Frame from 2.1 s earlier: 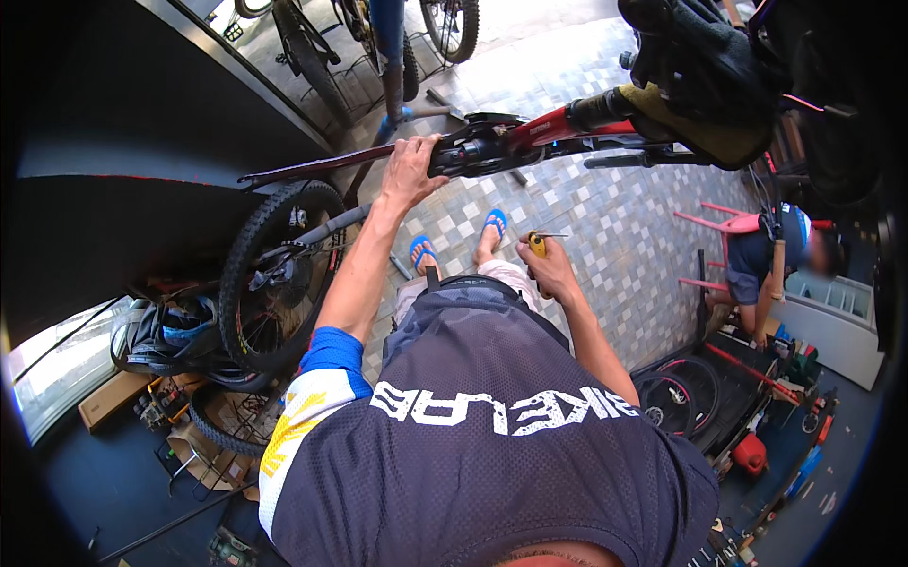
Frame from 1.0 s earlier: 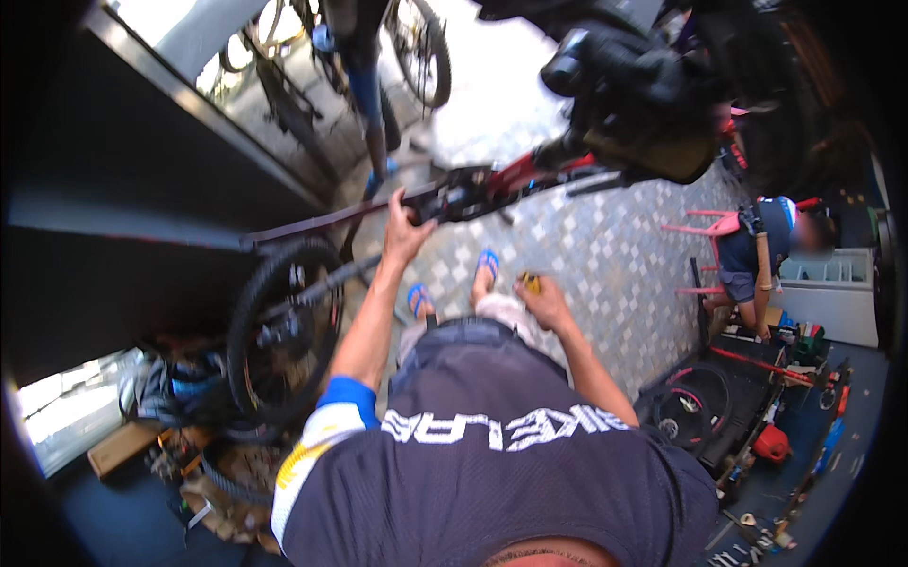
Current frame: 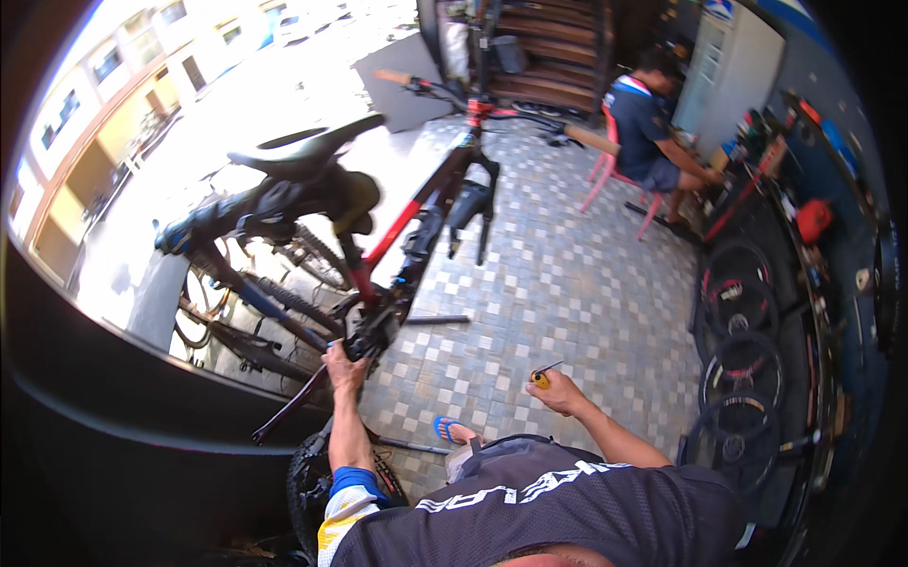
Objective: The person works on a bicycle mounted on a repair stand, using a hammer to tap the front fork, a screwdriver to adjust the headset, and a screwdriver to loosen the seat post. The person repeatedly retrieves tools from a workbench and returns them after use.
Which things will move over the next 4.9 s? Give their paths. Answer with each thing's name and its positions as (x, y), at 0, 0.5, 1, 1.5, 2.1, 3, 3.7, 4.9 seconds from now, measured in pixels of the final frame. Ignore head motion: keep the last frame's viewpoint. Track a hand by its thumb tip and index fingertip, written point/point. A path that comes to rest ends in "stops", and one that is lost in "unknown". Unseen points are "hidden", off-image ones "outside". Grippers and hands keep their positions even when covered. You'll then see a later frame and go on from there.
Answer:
yellow-handled screwdriver: (541, 378) (678, 473) (725, 506) outside outside hidden hidden hidden
red and black bicycle frame: (386, 283) (378, 307) stops
left hand: (365, 359)/(341, 339) (518, 425)/(508, 426) (711, 407)/(692, 412) (749, 518)/(743, 513) outside unknown
right hand: (527, 387)/(534, 382) (664, 470)/(664, 473) (712, 507)/(714, 507) outside outside unknown

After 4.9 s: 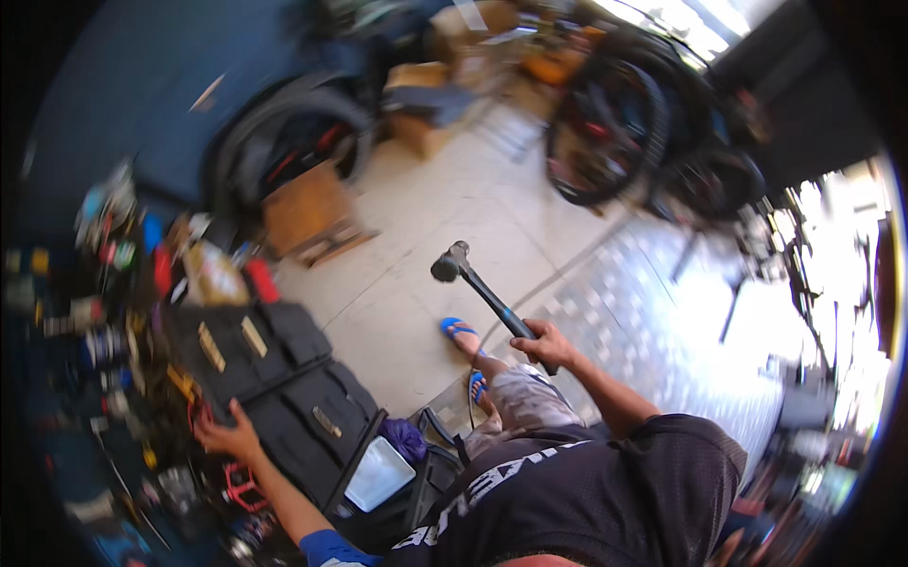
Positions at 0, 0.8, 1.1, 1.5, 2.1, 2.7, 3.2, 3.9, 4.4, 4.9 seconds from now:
hammer with black and blue handle: (492, 301) (706, 379) (725, 366) (738, 346) (739, 345) (710, 331) (719, 333) (740, 313) (773, 289) (781, 283)
left hand: (233, 396)/(205, 404) (633, 298)/(624, 293) (677, 244)/(668, 243) (790, 218)/(786, 215) (784, 231)/(779, 222) (773, 260)/(767, 256) (760, 272)/(753, 268) (787, 263)/(781, 254) (799, 300)/(794, 300) (802, 299)/(798, 293)
right hand: (509, 331)/(513, 335) (714, 358)/(710, 361) (729, 362)/(729, 362) (742, 344)/(742, 344) (744, 351)/(744, 350) (718, 340)/(718, 338) (727, 338)/(727, 335) (747, 319)/(744, 315) (778, 297)/(774, 292) (785, 292)/(780, 286)

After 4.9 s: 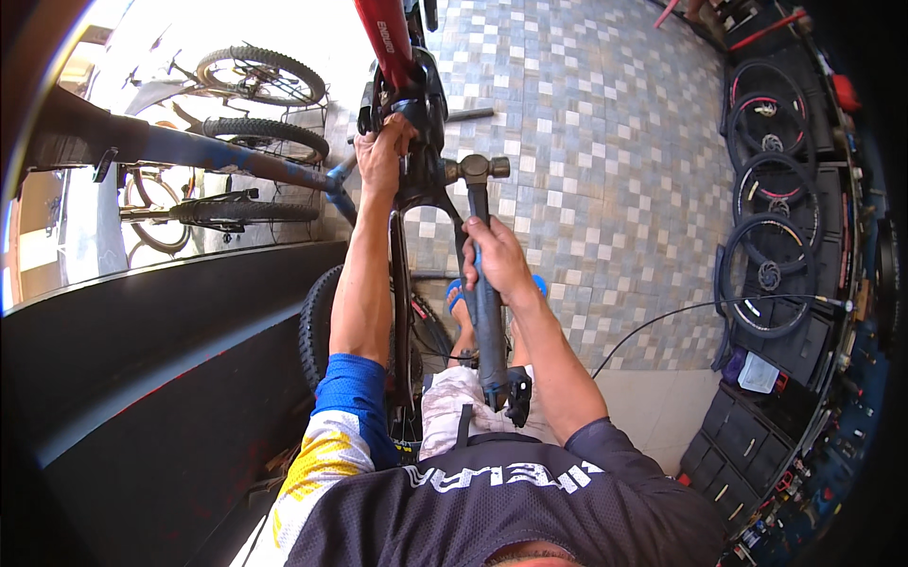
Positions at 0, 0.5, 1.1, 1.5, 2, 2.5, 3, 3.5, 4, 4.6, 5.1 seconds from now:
hammer with black and blue handle: (484, 264) (483, 264) (486, 266) (501, 265) (489, 265) (567, 295) (561, 310) (561, 313) (560, 320) (560, 333) (564, 332)
left hand: (397, 113)/(400, 142) (392, 115)/(399, 133) (393, 119)/(402, 133) (395, 112)/(405, 133) (399, 116)/(408, 134) (394, 195)/(392, 169) (396, 183)/(396, 170) (398, 191)/(396, 163) (411, 184)/(400, 161) (387, 132)/(389, 116) (390, 131)/(390, 116)
right hand: (474, 217)/(465, 231) (480, 215)/(475, 233) (469, 215)/(467, 234) (493, 213)/(492, 230) (473, 219)/(473, 234) (564, 249)/(558, 262) (554, 269)/(548, 280) (554, 273)/(549, 284) (551, 280)/(551, 291) (553, 295)/(552, 306) (557, 293)/(557, 304)

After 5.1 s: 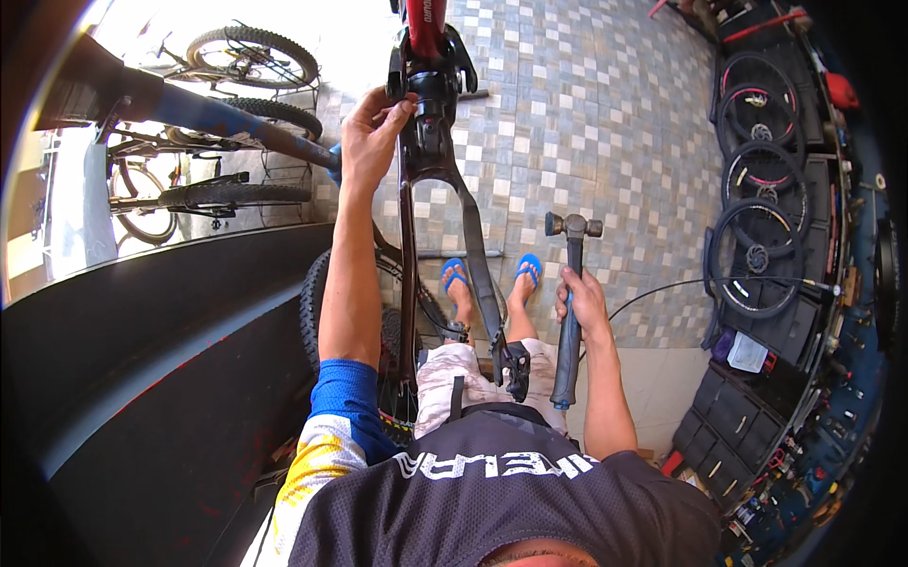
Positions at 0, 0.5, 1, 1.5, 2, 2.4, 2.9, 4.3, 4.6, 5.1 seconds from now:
hammer with black and blue handle: (572, 305) (565, 295) (574, 326) (618, 394) (656, 467) (674, 477) (715, 485) (729, 499) hidden hidden
left hand: (408, 103)/(406, 89) (409, 108)/(402, 90) (393, 81)/(414, 86) (571, 302)/(570, 285) (715, 452)/(721, 449) (737, 436)/(741, 429) (772, 434)/(776, 429) (771, 439)/(773, 431) (767, 432)/(768, 422) (747, 428)/(747, 415)
right hand: (565, 266)/(564, 278) (558, 257)/(557, 268) (574, 290)/(570, 299) (636, 371)/(630, 374) (671, 464)/(672, 457) (689, 476)/(688, 472) (724, 486)/(724, 489) (758, 465)/(756, 464) (770, 483)/(772, 480) (804, 414)/(807, 408)

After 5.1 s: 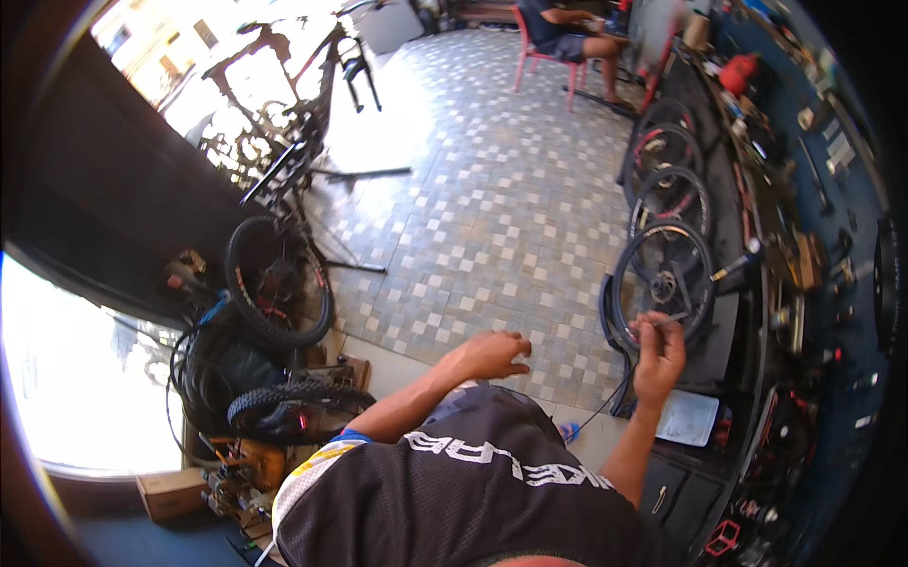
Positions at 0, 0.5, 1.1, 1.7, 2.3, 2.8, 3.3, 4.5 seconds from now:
long L-shaped hex key: (655, 332) (424, 169) (316, 116) (261, 123) (270, 124) (267, 135) (278, 132) (278, 126)
red and black bicycle frame: (301, 130) (301, 130) (301, 130) (301, 130) (301, 130) (301, 130) (301, 130) (312, 88)
left hand: (526, 368)/(526, 351) (416, 208)/(420, 195) (330, 128)/(335, 128) (274, 119)/(277, 121) (284, 119)/(287, 120) stops
right hand: (647, 328)/(651, 317) (421, 180)/(413, 169) (300, 107)/(304, 103) (249, 126)/(242, 130) (262, 125)/(254, 131) (259, 138)/(263, 133) (258, 141)/(268, 142) (258, 138)/(262, 139)

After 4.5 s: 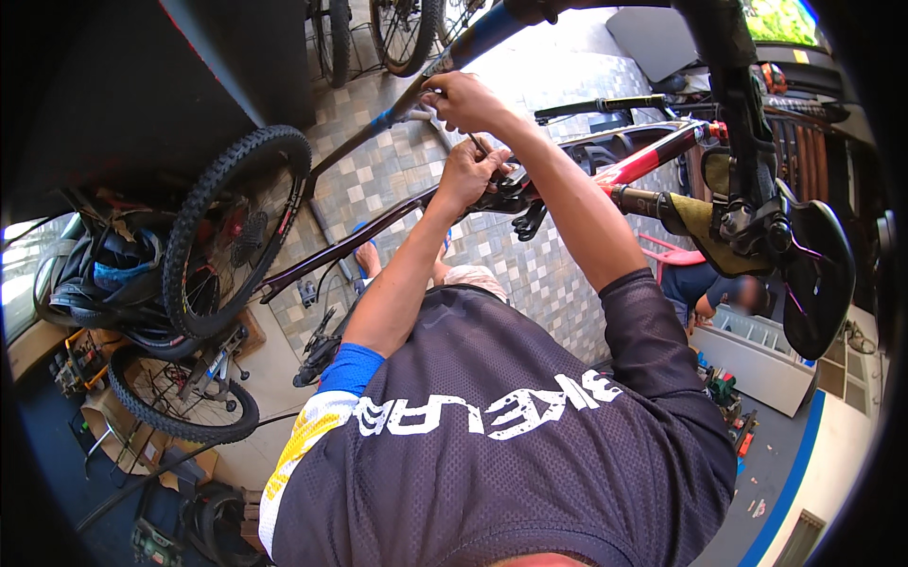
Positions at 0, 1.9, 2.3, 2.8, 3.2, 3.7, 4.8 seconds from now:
left hand: (506, 150)/(496, 157) (504, 200)/(491, 184) stops
right hand: (421, 97)/(422, 98) (427, 113)/(437, 110) (439, 104)/(415, 88) (422, 90)/(418, 89) (426, 75)/(418, 88) (442, 86)/(423, 85) (426, 70)/(427, 86)

